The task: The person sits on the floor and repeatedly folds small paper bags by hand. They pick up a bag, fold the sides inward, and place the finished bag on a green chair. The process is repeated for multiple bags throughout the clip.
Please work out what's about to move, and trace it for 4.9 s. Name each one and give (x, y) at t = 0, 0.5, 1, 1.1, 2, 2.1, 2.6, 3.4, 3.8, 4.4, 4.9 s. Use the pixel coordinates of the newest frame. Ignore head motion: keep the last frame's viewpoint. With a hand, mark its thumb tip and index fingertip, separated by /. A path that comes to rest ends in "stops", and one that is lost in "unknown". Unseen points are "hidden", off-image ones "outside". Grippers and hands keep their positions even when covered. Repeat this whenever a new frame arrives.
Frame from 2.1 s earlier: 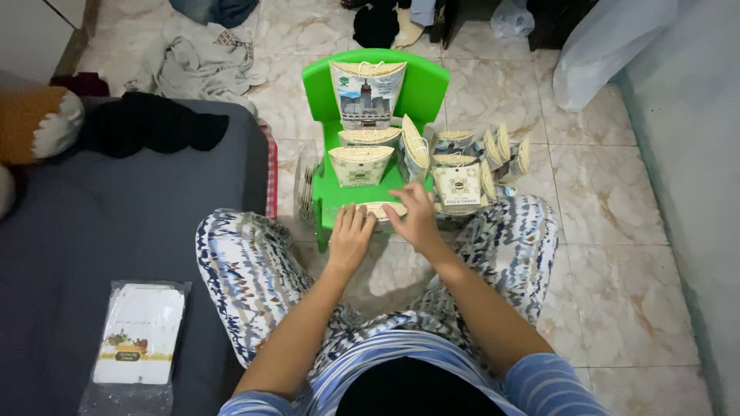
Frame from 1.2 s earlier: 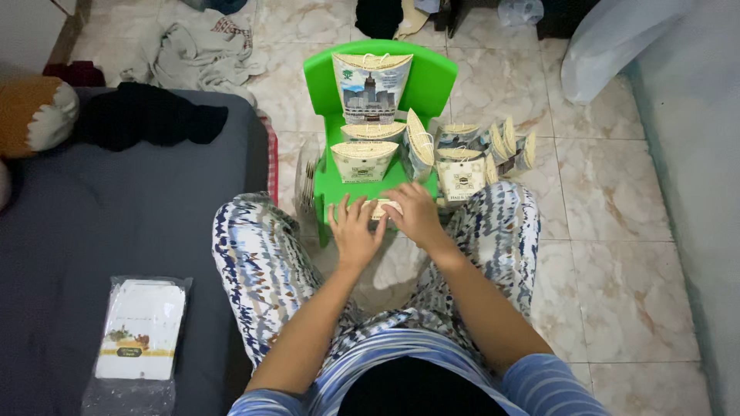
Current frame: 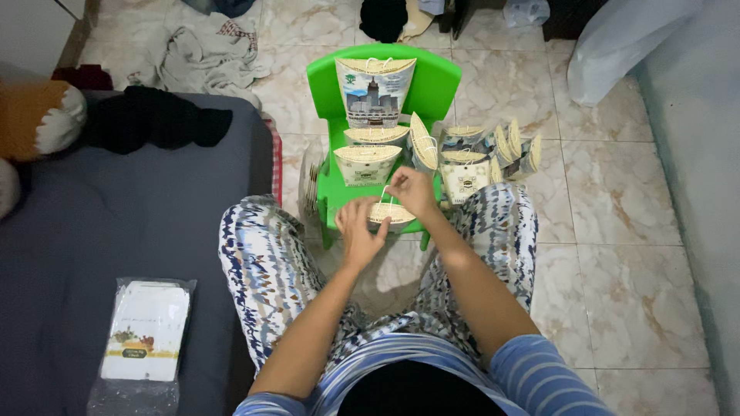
cream paper gift bag with clock tower print: (387, 217) (387, 214) (382, 217) (383, 216) (378, 216) (378, 216) (383, 217) (385, 139) (378, 110) stops
left hand: (390, 219)/(377, 198) (388, 219)/(373, 198) (384, 218)/(371, 204) (378, 207)/(370, 201) (355, 204)/(352, 192) (353, 205)/(356, 195) (353, 205)/(354, 206) (361, 151)/(341, 129) (357, 118)/(339, 97) (366, 124)/(338, 97) (368, 123)/(338, 96)
right hand: (386, 188)/(392, 184) (386, 221)/(384, 197) (386, 233)/(380, 203) (385, 232)/(384, 202) (388, 244)/(394, 203) (390, 242)/(393, 202) (392, 234)/(406, 197) (396, 154)/(415, 132) (390, 124)/(406, 103) (386, 124)/(415, 94) (385, 127)/(431, 93)

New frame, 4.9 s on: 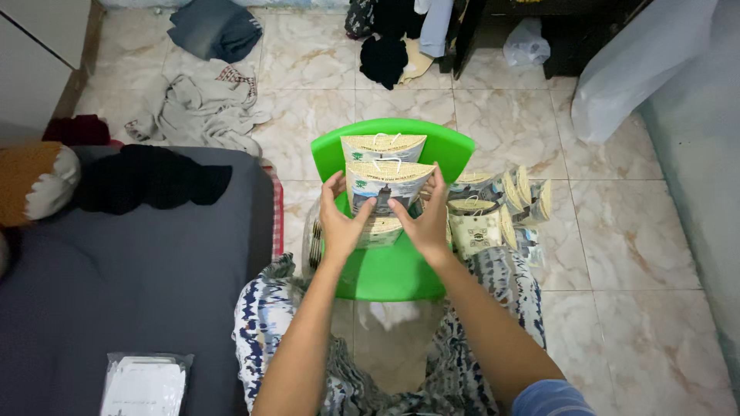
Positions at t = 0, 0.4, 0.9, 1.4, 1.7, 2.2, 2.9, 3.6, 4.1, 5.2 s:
cream paper gift bag with white bottom flaps: hidden hidden hidden hidden hidden hidden (318, 228) (402, 282) (386, 283) (402, 277)
left hand: (373, 201)/(339, 173) (325, 190)/(306, 175) (258, 199)/(255, 193) (277, 185)/(274, 180) (283, 186)/(279, 179) (287, 184)/(285, 179) (294, 197)/(292, 190) (417, 340)/(367, 242) (412, 331)/(362, 246) (402, 286)/(396, 268)
right hand: (390, 203)/(438, 166) (397, 210)/(441, 188) (323, 248)/(322, 244) (299, 226)/(298, 219) (297, 225)/(293, 210) (292, 225)/(288, 210) (320, 234)/(317, 225) (412, 274)/(414, 243) (414, 321)/(424, 250) (408, 297)/(415, 272)

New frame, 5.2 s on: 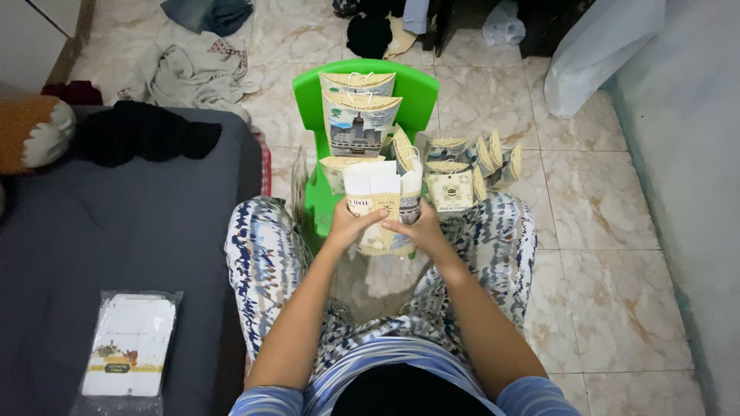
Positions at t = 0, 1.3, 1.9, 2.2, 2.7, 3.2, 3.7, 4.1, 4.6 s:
cream paper gift bag with white bottom flaps: (383, 206) (388, 198) (383, 186) (408, 197) (393, 216) (387, 197) (384, 198) (381, 196) (394, 195)
left hand: (382, 212)/(378, 199) (387, 223)/(371, 177) (401, 215)/(350, 176) (400, 232)/(380, 194) (396, 241)/(382, 190) (391, 224)/(365, 187) (385, 226)/(356, 185) (384, 222)/(357, 185) (399, 229)/(366, 186)
right hand: (387, 222)/(395, 203) (390, 222)/(386, 212) (375, 228)/(416, 189) (394, 210)/(443, 173) (395, 221)/(437, 174) (387, 221)/(393, 198) (385, 223)/(383, 209) (384, 223)/(383, 209) (385, 214)/(412, 181)

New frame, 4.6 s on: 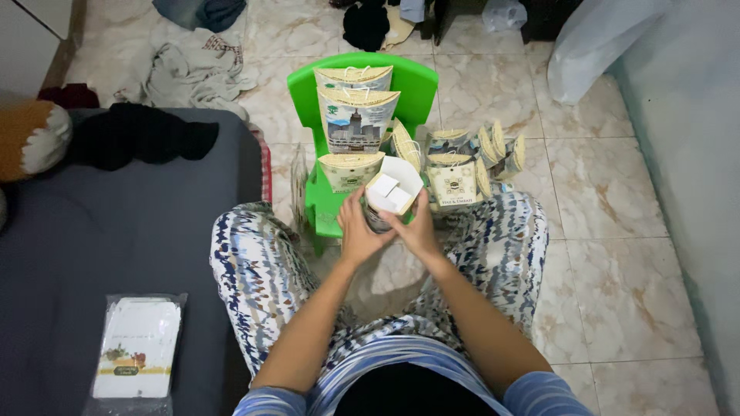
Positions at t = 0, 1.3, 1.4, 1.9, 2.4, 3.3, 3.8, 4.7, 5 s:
cream paper gift bag with white bottom flaps: (391, 195) (387, 213) (388, 212) (387, 214) (385, 212) (380, 210) (383, 210) stops
left hand: (396, 230)/(362, 186) (376, 204)/(377, 191) (376, 204)/(379, 191) (369, 203)/(379, 196) (376, 206)/(371, 186) (368, 197)/(369, 193) (373, 201)/(370, 191) (382, 207)/(372, 187) (394, 228)/(372, 188)
right hand: (381, 214)/(408, 181) (393, 239)/(400, 188) (394, 236)/(400, 190) (398, 223)/(398, 199) (410, 197)/(406, 186) (407, 200)/(401, 189) (389, 213)/(402, 210) (391, 205)/(401, 188) (396, 200)/(416, 181)

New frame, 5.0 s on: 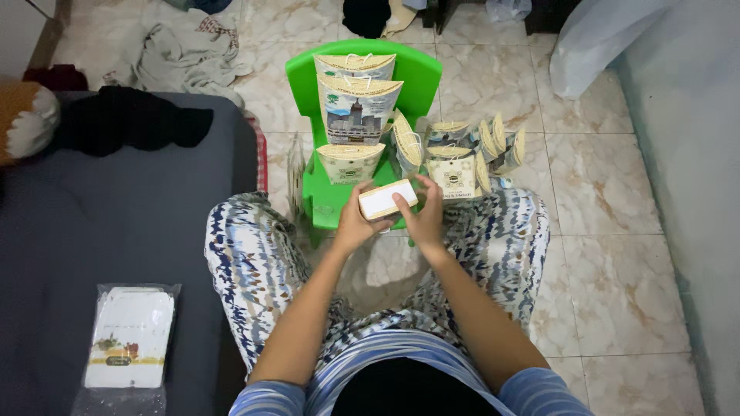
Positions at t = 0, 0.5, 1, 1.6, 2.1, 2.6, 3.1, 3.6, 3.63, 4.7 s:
cream paper gift bag with white bottom flaps: (387, 203) (377, 198) (374, 197) (371, 198) (368, 197) (372, 201) (375, 208) (376, 207) (376, 207) (378, 222)
left hand: (393, 224)/(371, 182) (382, 213)/(377, 187) (380, 211)/(377, 186) (377, 213)/(381, 190) (377, 216)/(385, 192) (383, 217)/(385, 194) (386, 224)/(388, 201) (382, 227)/(388, 203) (382, 227)/(388, 203) (397, 255)/(395, 186)
right hand: (396, 196)/(417, 176) (401, 198)/(408, 204) (402, 199)/(406, 203) (397, 205)/(403, 207) (396, 206)/(399, 206) (402, 203)/(405, 203) (400, 213)/(408, 213) (403, 213)/(407, 214) (403, 213)/(407, 215) (397, 210)/(403, 205)

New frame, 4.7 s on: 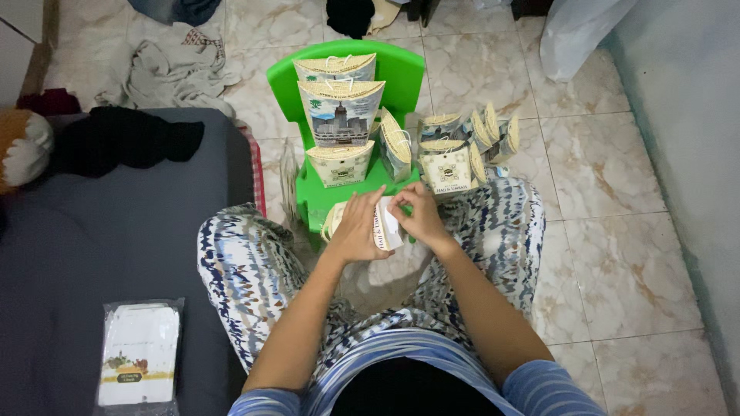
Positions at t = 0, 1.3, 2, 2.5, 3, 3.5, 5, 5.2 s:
cream paper gift bag with white bottom flaps: (370, 223) (371, 212) (374, 212) (378, 213) (374, 212) (373, 204) (370, 216) (369, 215)
left hand: (391, 254)/(383, 186) (394, 239)/(370, 182) (394, 239)/(364, 181) (400, 244)/(363, 181) (401, 239)/(362, 182) (396, 235)/(349, 171) (357, 199)/(356, 204) (365, 203)/(358, 198)
right hand: (388, 209)/(394, 203) (384, 197)/(376, 180) (389, 201)/(380, 187) (384, 206)/(378, 195) (386, 203)/(379, 190) (388, 202)/(388, 183) (367, 236)/(376, 197) (369, 232)/(377, 198)

